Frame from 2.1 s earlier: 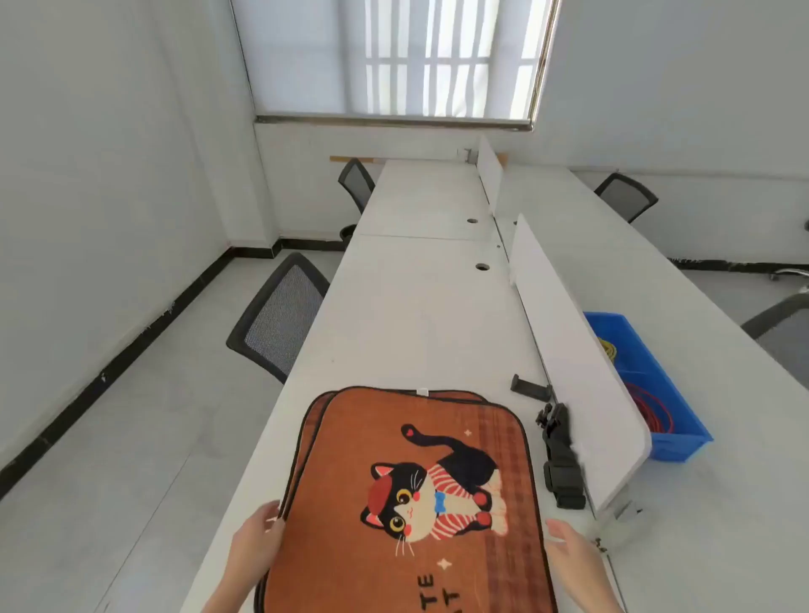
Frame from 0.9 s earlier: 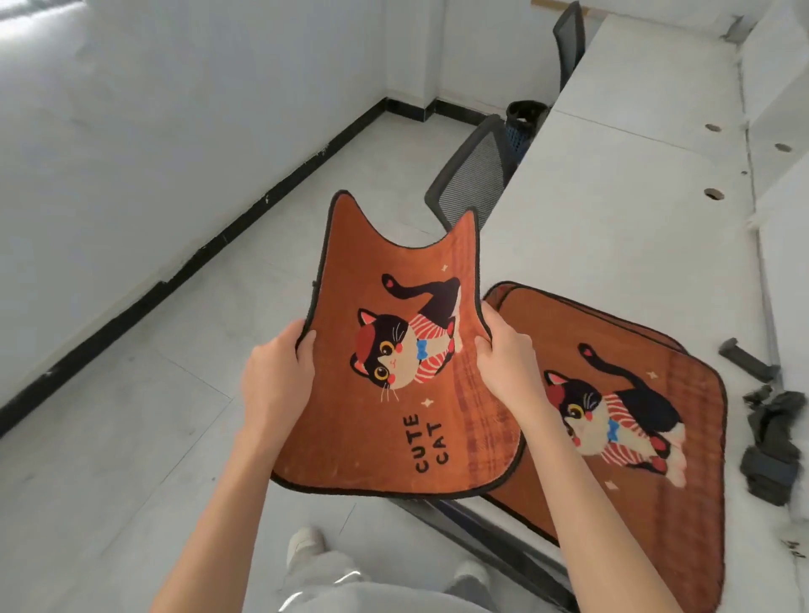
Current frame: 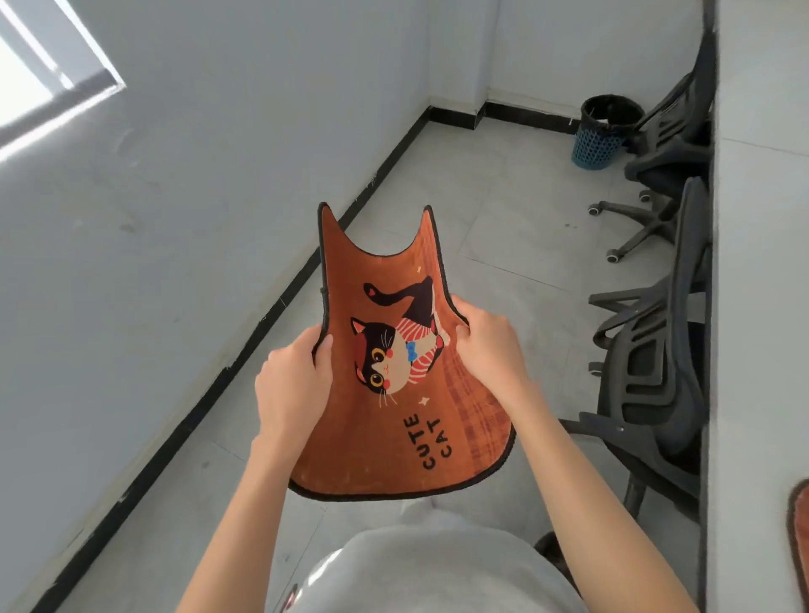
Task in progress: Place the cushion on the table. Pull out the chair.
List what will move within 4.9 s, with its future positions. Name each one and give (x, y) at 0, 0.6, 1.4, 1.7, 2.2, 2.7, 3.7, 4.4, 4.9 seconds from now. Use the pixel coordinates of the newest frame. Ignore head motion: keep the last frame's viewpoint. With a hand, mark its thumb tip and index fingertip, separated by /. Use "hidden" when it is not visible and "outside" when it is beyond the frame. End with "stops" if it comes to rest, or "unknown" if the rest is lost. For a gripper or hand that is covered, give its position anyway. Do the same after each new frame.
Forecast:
orange cat cushion: (394, 367) (439, 150) (670, 81) (751, 82) outside outside stops
black mesh office chair: (670, 145) (670, 145) (670, 145) (670, 145) (670, 145) (670, 145) (684, 61) (630, 67) (615, 72)
left hand: (322, 332)/(321, 349) (406, 102)/(401, 117) (672, 21)/(668, 34) (769, 14)/(771, 26) outside (799, 53)/(802, 58) (705, 3)/(705, 6) outside outside
right hand: (458, 318)/(450, 287) (492, 119)/(490, 107) (732, 51)/(740, 41) outside outside (806, 107)/outside (704, 43)/(704, 59) (626, 46)/(619, 50) (607, 45)/(598, 55)

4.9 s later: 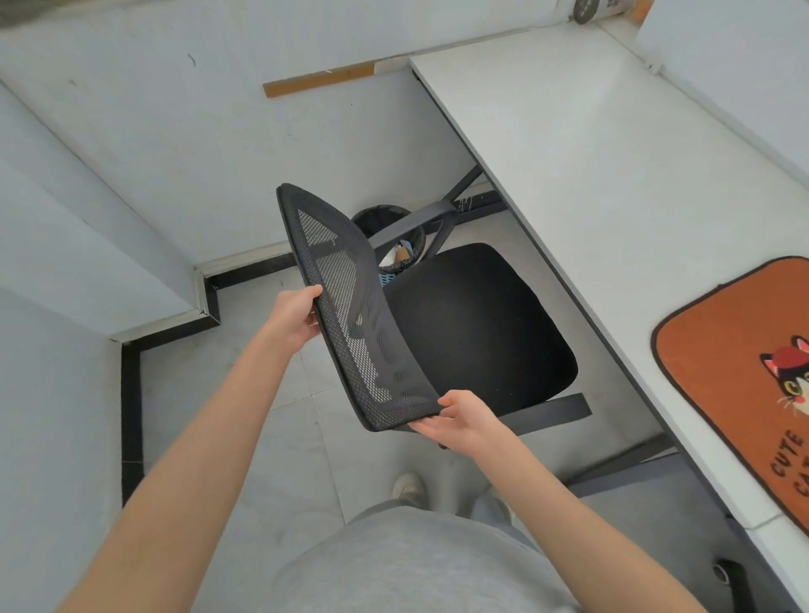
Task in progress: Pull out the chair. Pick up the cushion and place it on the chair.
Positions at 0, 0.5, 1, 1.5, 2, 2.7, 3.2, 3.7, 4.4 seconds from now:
orange cat cushion: (758, 379) (758, 379) (808, 399) (792, 401) (675, 301) (474, 309) (462, 327) stops
left hand: (322, 291)/(329, 294) (494, 294)/(491, 275) (722, 334)/(713, 318) (731, 311)/(704, 291) (639, 249)/(634, 229) (443, 315)/(428, 299) (462, 394)/(459, 374) (464, 393)/(461, 393) (462, 396)/(463, 397)
right hand: (433, 412)/(416, 406) (584, 425)/(569, 410) outside outside (808, 280)/(796, 262) (502, 280)/(507, 268) (506, 387)/(488, 359) (511, 374)/(487, 356) (517, 375)/(490, 355)

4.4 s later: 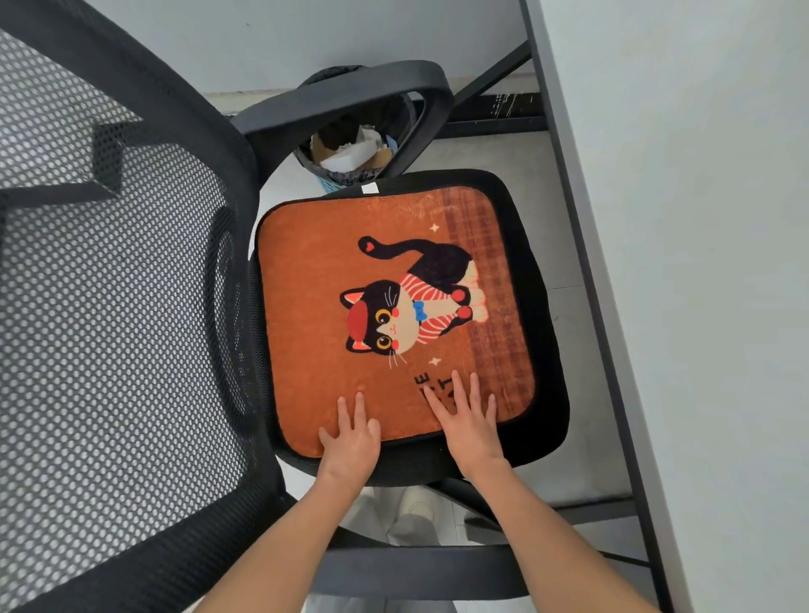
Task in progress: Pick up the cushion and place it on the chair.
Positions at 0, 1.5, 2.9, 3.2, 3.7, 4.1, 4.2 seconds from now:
orange cat cushion: (394, 316) (381, 369) stops
left hand: (358, 436)/(365, 431) outside unknown
right hand: (462, 425)/(429, 377) outside unknown

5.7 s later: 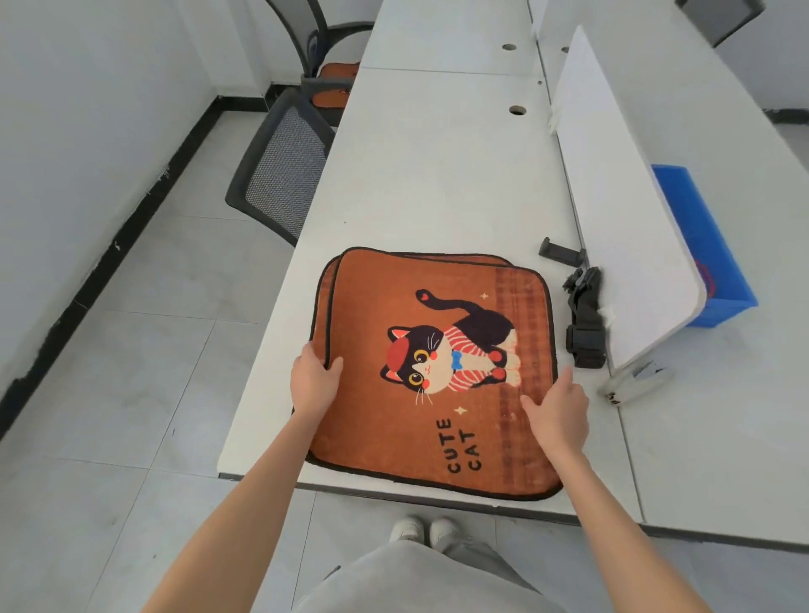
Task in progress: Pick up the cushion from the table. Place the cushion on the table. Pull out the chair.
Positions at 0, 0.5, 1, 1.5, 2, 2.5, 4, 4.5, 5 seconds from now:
orange cat cushion: (436, 369) (379, 377) (94, 467) (36, 406) (56, 246) (142, 146) (430, 114) (431, 128) (431, 128)
left hand: (337, 358)/(321, 353) (299, 359)/(309, 347) outside outside outside (63, 88)/(74, 98) (418, 42)/(432, 40) (396, 76)/(406, 83) (282, 86)/(292, 108)
right hand: (524, 395)/(561, 373) (415, 338)/(403, 311) (91, 428)/(63, 407) (55, 344)/(59, 327) (75, 191)/(79, 183) (150, 102)/(156, 100) (413, 93)/(423, 104) (391, 88)/(404, 96) (253, 120)/(244, 135)

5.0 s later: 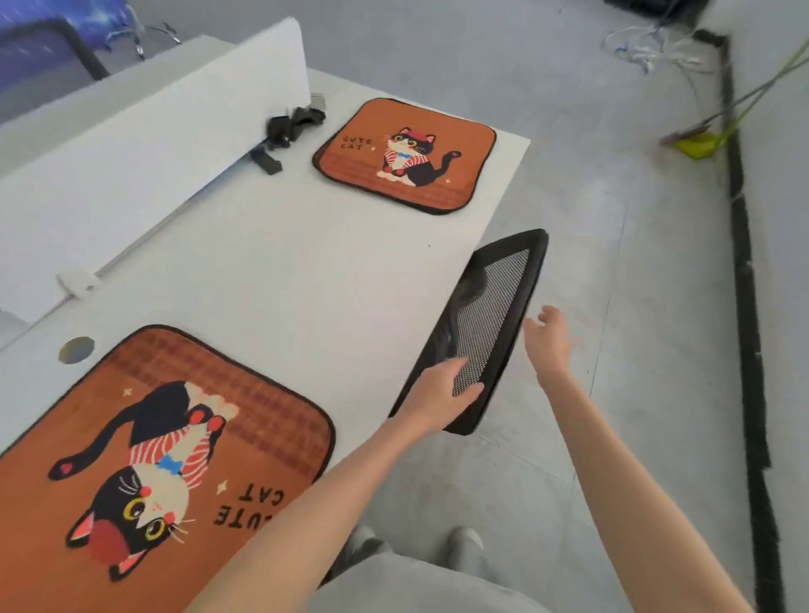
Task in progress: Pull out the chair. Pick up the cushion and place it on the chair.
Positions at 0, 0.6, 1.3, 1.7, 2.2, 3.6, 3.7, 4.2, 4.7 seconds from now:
orange cat cushion: (152, 480) (152, 480) (152, 480) (152, 480) (152, 480) (173, 479) (183, 474) (203, 468) (422, 406)
black mesh office chair: (478, 329) (482, 338) (537, 400) (559, 416) (564, 415) (577, 419) stops
left hand: (480, 384)/(466, 356) (545, 417)/(533, 375) (693, 519)/(677, 468) (773, 536)/(748, 481) (806, 555)/(773, 492) outside outside (44, 601)/(46, 604) (350, 431)/(340, 415)
right hand: (527, 322)/(538, 314) (541, 335)/(544, 340) (690, 421)/(703, 434) (747, 429)/(754, 440) (768, 441)/(772, 449) (244, 448)/(233, 409) (237, 439)/(237, 392) (262, 424)/(295, 377) (527, 377)/(525, 368)

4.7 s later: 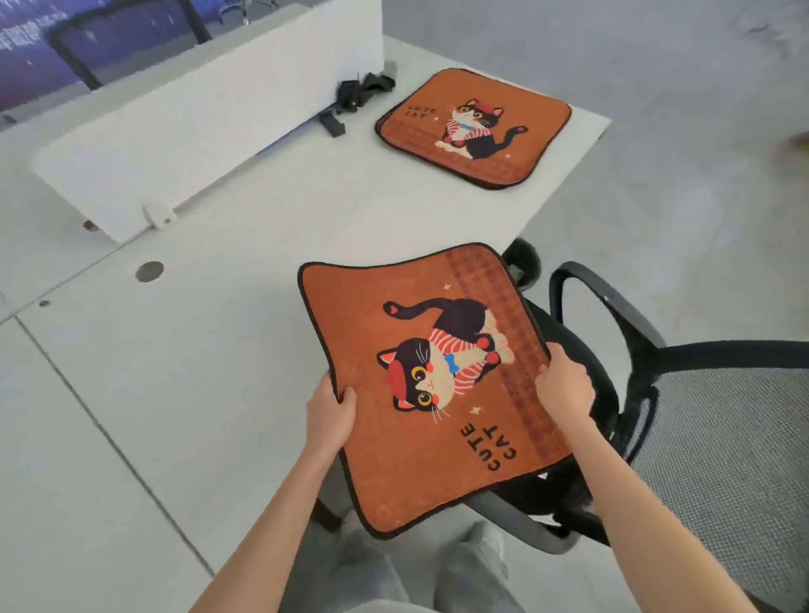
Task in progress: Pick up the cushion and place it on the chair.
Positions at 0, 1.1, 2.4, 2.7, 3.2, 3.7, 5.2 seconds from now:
orange cat cushion: (436, 375) (517, 363) (521, 359) (518, 360) (521, 367) (518, 369) (692, 462)
left hand: (354, 376)/(349, 362) (465, 397)/(460, 392) (478, 405)/(478, 404) (452, 372)/(446, 359) (478, 429)/(486, 397) (455, 427)/(457, 424) outside
right hand: (544, 360)/(546, 352) (548, 420)/(563, 411) (554, 406)/(572, 396) (526, 449)/(550, 463) (544, 460)/(575, 434) (498, 462)/(500, 456) outside

